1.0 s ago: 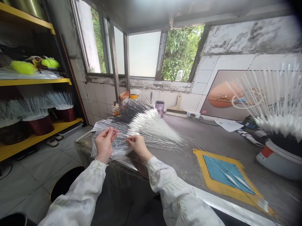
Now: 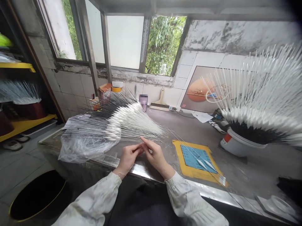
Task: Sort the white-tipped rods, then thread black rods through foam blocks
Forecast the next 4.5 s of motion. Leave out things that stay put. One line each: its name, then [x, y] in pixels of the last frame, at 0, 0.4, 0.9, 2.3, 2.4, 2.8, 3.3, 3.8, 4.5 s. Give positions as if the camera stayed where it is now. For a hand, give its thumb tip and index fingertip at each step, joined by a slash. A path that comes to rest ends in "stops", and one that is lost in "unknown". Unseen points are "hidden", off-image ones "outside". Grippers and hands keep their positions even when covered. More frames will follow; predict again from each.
black rod with white foam body: hidden hidden hidden hidden [120, 128] [183, 97] [174, 98] [179, 97] [136, 94]
left hand: [143, 148]/[145, 144] [142, 151]/[143, 158] [144, 150]/[145, 151] [143, 147]/[143, 143] [144, 147]/[143, 143] [145, 148]/[144, 147] stops
right hand: [144, 147]/[141, 137] [142, 149]/[139, 147] [141, 141]/[140, 140] [146, 131]/[145, 134] [148, 128]/[147, 130] [149, 133]/[147, 133] [146, 135]/[145, 135] [147, 135]/[146, 135] [141, 138]/[139, 137]

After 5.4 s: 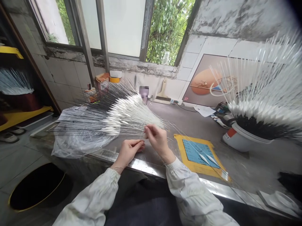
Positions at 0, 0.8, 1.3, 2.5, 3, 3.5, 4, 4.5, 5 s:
bunch of black rods with white foam bodies: [136, 83] [135, 82] [142, 84] [141, 83] [143, 82] [144, 82] [143, 82] [144, 87] [145, 90]
black rod with white foam body: [156, 90] [148, 82] hidden hidden hidden hidden hidden hidden hidden
black rod with white foam body: hidden hidden hidden [164, 87] [172, 80] [171, 77] hidden hidden hidden
black rod with white foam body: hidden hidden hidden hidden hidden hidden hidden [163, 84] [184, 86]
right hand: [146, 129]/[145, 130] [142, 130]/[140, 130] [144, 126]/[144, 129] [147, 125]/[146, 127] [148, 125]/[147, 126] [147, 125]/[147, 126] [145, 139]/[140, 134] [145, 128]/[143, 126] [147, 128]/[145, 127]

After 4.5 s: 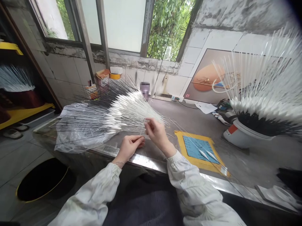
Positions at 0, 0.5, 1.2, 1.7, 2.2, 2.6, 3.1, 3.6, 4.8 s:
bunch of black rods with white foam bodies: [145, 83] [146, 86] [142, 83] [146, 83] [148, 85] [149, 86] [146, 86] [147, 86] [151, 88]
black rod with white foam body: [164, 80] [186, 81] hidden hidden hidden hidden hidden hidden hidden
black rod with white foam body: hidden hidden hidden hidden [180, 75] [174, 73] hidden hidden hidden
right hand: [146, 124]/[144, 123] [148, 124]/[147, 124] [142, 125]/[141, 128] [150, 116]/[148, 118] [151, 121]/[150, 122] [148, 121]/[147, 122] [145, 141]/[144, 139] [148, 124]/[146, 123] [143, 127]/[141, 129]

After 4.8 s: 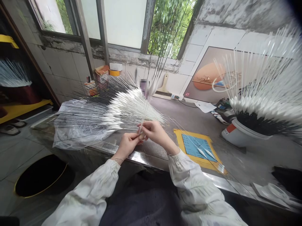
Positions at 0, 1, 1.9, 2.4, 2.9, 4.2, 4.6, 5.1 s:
bunch of black rods with white foam bodies: [151, 85] [147, 83] [149, 84] [149, 84] [143, 83] [149, 85] [148, 83] [144, 84]
black rod with white foam body: hidden [169, 75] [173, 70] hidden hidden hidden hidden hidden
right hand: [142, 124]/[140, 127] [149, 121]/[148, 122] [149, 120]/[148, 121] [143, 125]/[140, 128] [140, 119]/[140, 122] [145, 122]/[143, 122] [146, 122]/[144, 121] [143, 123]/[141, 128]

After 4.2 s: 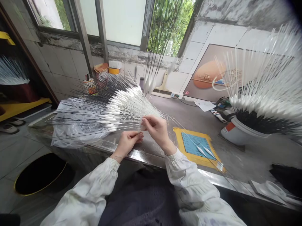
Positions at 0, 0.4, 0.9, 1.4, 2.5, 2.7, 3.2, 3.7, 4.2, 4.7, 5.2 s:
right hand: [144, 120]/[142, 121] [146, 120]/[144, 120] [142, 121]/[140, 126] [145, 115]/[144, 117] [148, 118]/[146, 118] [142, 121]/[140, 122] [146, 123]/[146, 125] [150, 118]/[148, 118] [144, 119]/[143, 119] [139, 125]/[141, 128] [147, 116]/[147, 118]

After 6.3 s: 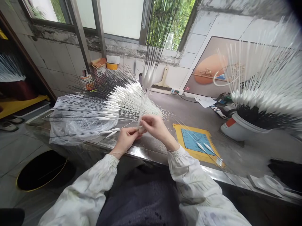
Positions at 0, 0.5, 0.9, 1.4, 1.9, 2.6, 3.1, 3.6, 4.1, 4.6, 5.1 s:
black rod with white foam body: hidden hidden [164, 75] [187, 66] hidden hidden hidden hidden hidden hidden hidden

